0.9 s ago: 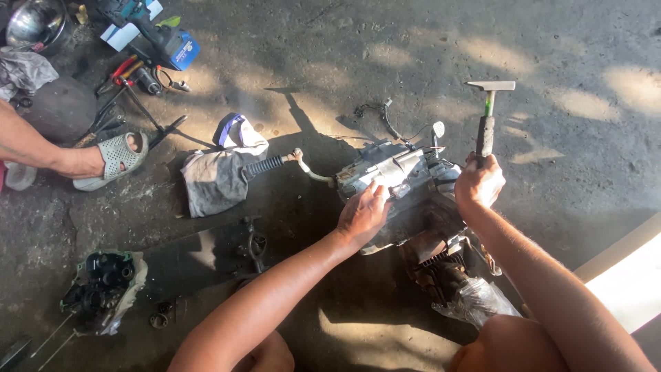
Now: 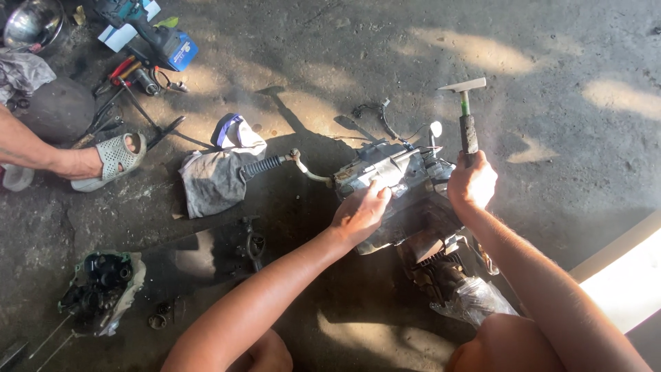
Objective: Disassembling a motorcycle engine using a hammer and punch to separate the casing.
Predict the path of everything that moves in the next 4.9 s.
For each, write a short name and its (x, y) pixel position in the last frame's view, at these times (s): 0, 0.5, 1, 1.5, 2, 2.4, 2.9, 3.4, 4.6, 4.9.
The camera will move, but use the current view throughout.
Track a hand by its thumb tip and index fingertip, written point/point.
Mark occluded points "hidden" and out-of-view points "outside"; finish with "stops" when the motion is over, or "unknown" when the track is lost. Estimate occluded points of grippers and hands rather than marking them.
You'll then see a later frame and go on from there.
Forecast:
hammer with green and black handle: (468, 124) (460, 124) (458, 124) (456, 125) (454, 125) (453, 125) (434, 133) (394, 182) (365, 221) (364, 222)
long thin metal bolt: hidden hidden hidden hidden hidden hidden (323, 228) (286, 227) (295, 231) (299, 231)
left hand: (385, 192)/(384, 193) (373, 199)/(374, 197) (377, 198)/(377, 197) (379, 204)/(379, 188) (371, 205)/(366, 196) (346, 222)/(342, 219) (309, 229)/(309, 234) (290, 218)/(292, 223) (318, 226)/(330, 194) (320, 227)/(331, 193)
right hand: (461, 153)/(464, 163) (456, 154)/(462, 164) (457, 154)/(461, 163) (456, 156)/(461, 163) (455, 156)/(459, 164) (454, 155)/(458, 163) (443, 160)/(450, 161) (420, 204)/(423, 197) (390, 279)/(392, 237) (390, 278)/(394, 239)

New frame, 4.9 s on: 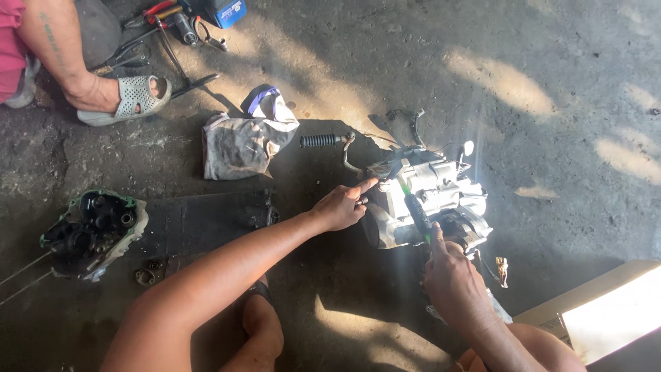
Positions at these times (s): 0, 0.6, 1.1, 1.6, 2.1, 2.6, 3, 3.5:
hammer with green and black handle: (414, 208) (425, 208) (419, 208) (435, 196) (426, 194) (422, 263) (469, 195) (425, 203)
long thin metal bolt: (362, 202) (361, 206) (361, 206) (362, 206) (372, 199) (339, 223) (393, 143) (376, 101)
left hand: (358, 207)/(375, 176) (355, 210)/(365, 181) (357, 210)/(363, 181) (357, 207)/(360, 175) (358, 203)/(364, 178) (341, 199)/(339, 195) (384, 147)/(386, 128) (412, 308)/(416, 324)
right hand: (435, 263)/(440, 228) (442, 257)/(449, 226) (432, 265)/(442, 229) (450, 244)/(451, 219) (425, 242)/(435, 212) (401, 237)/(398, 225) (455, 208)/(448, 222) (423, 229)/(414, 226)

